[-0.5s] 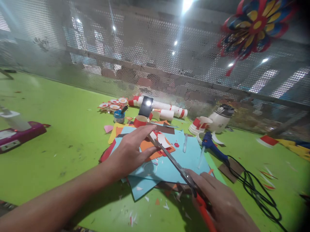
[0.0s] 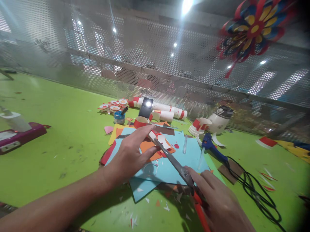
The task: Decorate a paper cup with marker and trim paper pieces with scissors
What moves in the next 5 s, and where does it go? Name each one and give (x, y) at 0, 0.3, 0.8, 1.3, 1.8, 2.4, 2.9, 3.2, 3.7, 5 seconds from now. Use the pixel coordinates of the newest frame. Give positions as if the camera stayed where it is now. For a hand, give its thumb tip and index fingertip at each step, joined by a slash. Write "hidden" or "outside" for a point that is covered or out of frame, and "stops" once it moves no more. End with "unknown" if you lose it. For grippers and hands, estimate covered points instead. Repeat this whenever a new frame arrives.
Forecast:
scissors with red and yellow handles: (188, 179) (188, 178) (188, 178) (188, 182) (188, 182) (190, 184) (190, 185) (190, 186) (193, 187) (187, 221)
round white paper cup base: (153, 137) (153, 137) (153, 138) (153, 139) (153, 139) (152, 138) (153, 140) (153, 141) (151, 139) (160, 151)
left hand: (157, 145)/(156, 127) (156, 145)/(155, 128) (155, 146)/(157, 129) (155, 148)/(157, 130) (156, 148)/(157, 131) (155, 146)/(155, 128) (155, 149)/(157, 129) (156, 150)/(158, 132) (154, 145)/(156, 130) (165, 169)/(168, 144)
right hand: (195, 191)/(185, 170) (196, 189)/(186, 170) (194, 190)/(185, 170) (189, 189)/(180, 174) (188, 192)/(177, 183) (189, 191)/(177, 178) (188, 191)/(177, 177) (187, 190)/(178, 179) (192, 190)/(179, 180) (173, 155)/(170, 147)

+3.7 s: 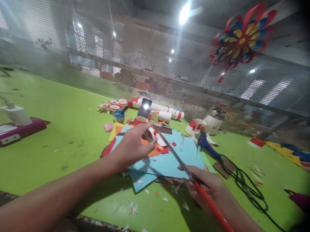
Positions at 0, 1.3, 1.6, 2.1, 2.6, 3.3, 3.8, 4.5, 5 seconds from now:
scissors with red and yellow handles: (190, 175) (185, 194) (185, 194) (185, 194) (176, 171) (177, 163) (186, 157) (184, 153) (186, 148)
round white paper cup base: (151, 134) (160, 144) (160, 147) (157, 141) (143, 133) (140, 127) (138, 128) (134, 125) (119, 124)
left hand: (154, 139)/(156, 126) (165, 159)/(167, 137) (164, 159)/(165, 143) (161, 149)/(163, 138) (144, 123)/(153, 126) (141, 127)/(146, 121) (146, 127)/(147, 124) (138, 115)/(139, 115) unknown
right hand: (189, 181)/(177, 173) (172, 147)/(169, 140) (167, 150)/(164, 150) (168, 154)/(171, 164) (178, 156)/(176, 149) (177, 163)/(175, 153) (179, 152)/(178, 144) (178, 150)/(179, 144) (180, 147)/(181, 142)

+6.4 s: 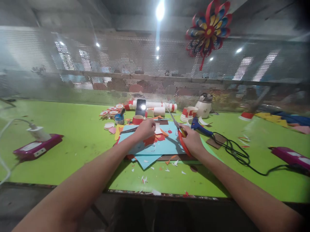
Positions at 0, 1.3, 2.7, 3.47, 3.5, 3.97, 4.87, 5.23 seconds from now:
scissors with red and yellow handles: (179, 129) (191, 125) (190, 125) (189, 124) (189, 124) (192, 122) (199, 119) (196, 122)
red printed paper scrap: hidden (159, 133) (157, 131) (154, 130) (154, 130) (155, 130) (139, 109) (156, 120)
right hand: (176, 132)/(176, 127) (183, 123)/(182, 122) stops

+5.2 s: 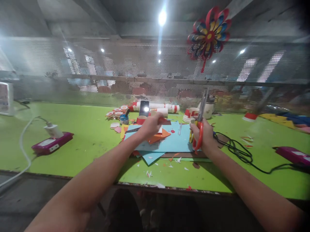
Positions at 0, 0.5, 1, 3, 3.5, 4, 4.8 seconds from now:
scissors with red and yellow handles: (200, 121) (198, 123) (194, 122) (189, 124) (189, 125) (184, 130) (174, 143)
red printed paper scrap: (160, 119) hidden hidden (150, 133) (150, 133) (150, 133) hidden
small red paper circle: hidden hidden (156, 119) (114, 125) stops
left hand: (163, 122)/(165, 119) (171, 127)/(171, 125) (159, 120)/(158, 117) unknown
right hand: (191, 121)/(193, 119) (189, 123)/(191, 120) (187, 124)/(189, 121) (184, 125)/(184, 123) (183, 126)/(184, 123) (180, 132)/(180, 128) (171, 113)/(171, 111)

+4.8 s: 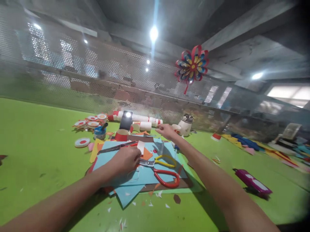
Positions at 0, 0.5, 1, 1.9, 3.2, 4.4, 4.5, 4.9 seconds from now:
scissors with red and yellow handles: (155, 166) (155, 166) (155, 166) (155, 166) (155, 166) (166, 149) (167, 146) (165, 160)
red and white paper cup: hidden hidden hidden (153, 123) (146, 144) (120, 128) (125, 129) (129, 132)
left hand: (138, 157)/(137, 162) (136, 156)/(137, 159) (136, 154)/(136, 158) (137, 156)/(137, 158) (145, 144)/(145, 134) (119, 127)/(119, 123) (124, 131)/(123, 125) (127, 136)/(126, 121)
right hand: (154, 132)/(154, 129) (149, 125)/(149, 124) (150, 123)/(151, 121) (152, 122)/(153, 120) (151, 158)/(148, 156) (160, 157)/(158, 145) (162, 158)/(159, 145) (163, 168)/(162, 171)

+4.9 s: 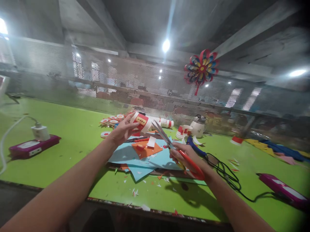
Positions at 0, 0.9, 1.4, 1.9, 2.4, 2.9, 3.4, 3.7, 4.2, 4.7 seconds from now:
scissors with red and yellow handles: (173, 148) (164, 157) (163, 155) (167, 155) (164, 153) (162, 154) (168, 152) (168, 153) stops
red and white paper cup: (142, 122) (145, 129) (141, 126) (144, 129) (145, 128) (145, 130) (141, 126) (143, 128) stops
left hand: (140, 124)/(140, 114) (142, 128)/(144, 118) (140, 127)/(140, 118) (138, 133)/(141, 121) (142, 127)/(143, 121) (143, 128)/(144, 120) (139, 124)/(140, 116) (140, 126)/(142, 117) (142, 129)/(144, 121) (142, 129)/(144, 121)
right hand: (169, 151)/(170, 156) (158, 163)/(162, 156) (159, 162)/(161, 153) (159, 160)/(161, 153) (161, 158)/(164, 149) (165, 159)/(162, 150) (163, 158)/(162, 154) (164, 156)/(162, 159) (164, 157)/(162, 161) (164, 157)/(164, 164)

